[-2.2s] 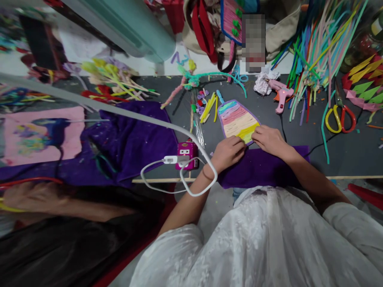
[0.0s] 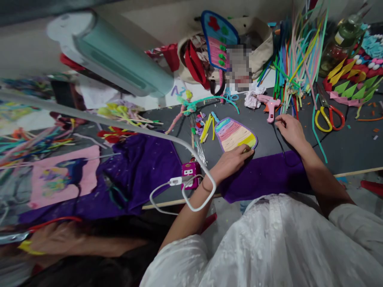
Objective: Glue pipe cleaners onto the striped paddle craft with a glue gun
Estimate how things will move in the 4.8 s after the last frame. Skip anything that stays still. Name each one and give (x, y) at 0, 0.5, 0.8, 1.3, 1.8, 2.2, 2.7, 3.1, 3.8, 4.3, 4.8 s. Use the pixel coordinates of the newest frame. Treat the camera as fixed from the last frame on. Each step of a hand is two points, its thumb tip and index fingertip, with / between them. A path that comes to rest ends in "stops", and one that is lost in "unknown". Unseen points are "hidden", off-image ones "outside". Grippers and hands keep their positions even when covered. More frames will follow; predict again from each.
left hand: (243, 158)/(255, 153) (244, 157)/(252, 153) (243, 159)/(248, 156) (243, 159)/(248, 155) (243, 159)/(248, 155) (242, 158)/(248, 155) (246, 154)/(247, 156) (247, 154)/(247, 155) (241, 157)/(245, 155) (242, 157)/(244, 156) (243, 158)/(248, 156)
right hand: (277, 123)/(274, 122) (254, 150)/(252, 152) (257, 152)/(251, 152) (255, 152)/(251, 150) (256, 150)/(252, 150) (249, 150)/(250, 151) (249, 149)/(250, 151) (249, 147)/(250, 151) (248, 151)/(248, 153) stops

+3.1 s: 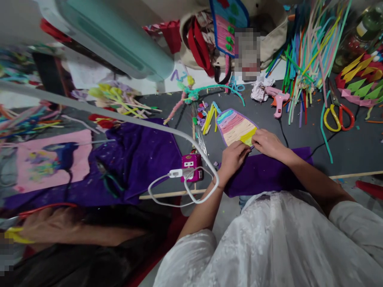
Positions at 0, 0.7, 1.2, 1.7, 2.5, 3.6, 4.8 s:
pink glue gun: (278, 97) (278, 97) (278, 97) (278, 97) (278, 97) (305, 86) (261, 120)
left hand: (250, 150)/(250, 151) (245, 152)/(248, 150) (246, 152)/(248, 151) (247, 153)/(251, 152) (248, 152)/(251, 151) (248, 148)/(252, 147) (245, 146)/(253, 142)
right hand: (253, 142)/(253, 146) (252, 146)/(251, 148) (251, 145)/(252, 148) (251, 145)/(252, 148) (278, 103)/(285, 102) (291, 102)/(295, 94) (256, 131)/(253, 124)

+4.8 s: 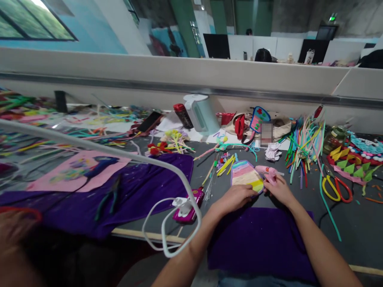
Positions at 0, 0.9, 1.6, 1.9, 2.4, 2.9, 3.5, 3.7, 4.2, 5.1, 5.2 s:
pink glue gun: (269, 174) hidden (265, 168) (261, 164) (262, 165) (263, 166) (266, 168) (266, 168) (268, 170) (274, 176) (274, 176)

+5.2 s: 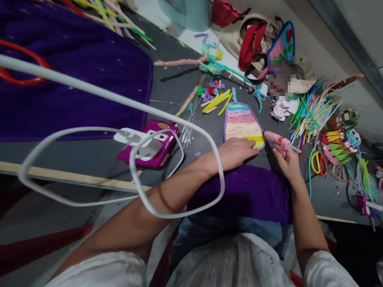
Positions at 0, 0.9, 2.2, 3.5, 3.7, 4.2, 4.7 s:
pink glue gun: (279, 141) (280, 149) (281, 159) (283, 144) (282, 139) (277, 138) (277, 138)
left hand: (249, 154)/(257, 155) (248, 155)/(256, 156) (249, 154)/(255, 155) (249, 152)/(249, 155) (248, 152)/(247, 156) (247, 153)/(244, 157) (247, 154)/(243, 159)
right hand: (273, 150)/(273, 148) (275, 157)/(275, 159) (275, 167)/(273, 163) (280, 153)/(286, 160) (282, 150)/(284, 153) (279, 147)/(279, 151) (275, 148)/(277, 151)

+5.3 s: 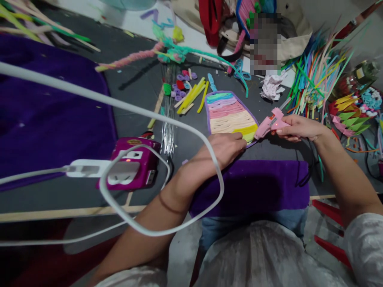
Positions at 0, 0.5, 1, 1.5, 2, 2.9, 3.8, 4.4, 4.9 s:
pink glue gun: (271, 124) (278, 120) (282, 116) (304, 113) (285, 102) (281, 105) stops
left hand: (242, 147)/(240, 152) (243, 147)/(240, 152) (243, 148)/(240, 152) (243, 148)/(241, 152) (242, 150)/(240, 153) (241, 150)/(238, 153) (242, 147)/(245, 144) (244, 149)/(242, 154) (241, 150)/(238, 156)
right hand: (275, 134)/(280, 136) (281, 130)/(290, 133) (284, 127)/(288, 129) (305, 117)/(299, 118) (275, 108)/(279, 110) (257, 156)/(260, 164) (220, 128)/(219, 130) (231, 80)/(231, 86) (180, 89)/(173, 87)

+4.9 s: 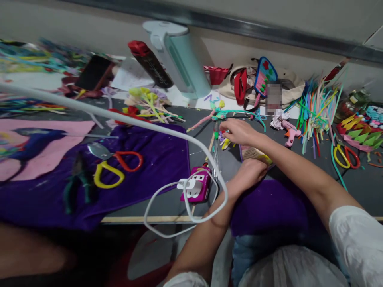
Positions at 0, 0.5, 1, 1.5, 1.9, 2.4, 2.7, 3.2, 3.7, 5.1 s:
pipe cleaner flower with twisted pink stem: (205, 120) (199, 117) (283, 73) (333, 156) (345, 156) (317, 156) (309, 152) (294, 95) (264, 83) (316, 145)
long teal pipe cleaner with knotted end: (241, 112) (241, 112) (271, 114) (296, 161) (293, 162) (285, 157) (281, 153) (248, 99) (222, 92) (236, 105)
left hand: (264, 170)/(263, 176) (267, 169)/(269, 166) (266, 170)/(266, 174) stops
right hand: (224, 133)/(220, 133) (210, 125)/(198, 124) (288, 63)/(290, 60) (331, 146)/(331, 135) (331, 160)/(325, 156) (313, 166)/(311, 163) (308, 162)/(305, 159) (289, 112)/(289, 114) (262, 77)/(263, 76) (284, 149)/(284, 155)

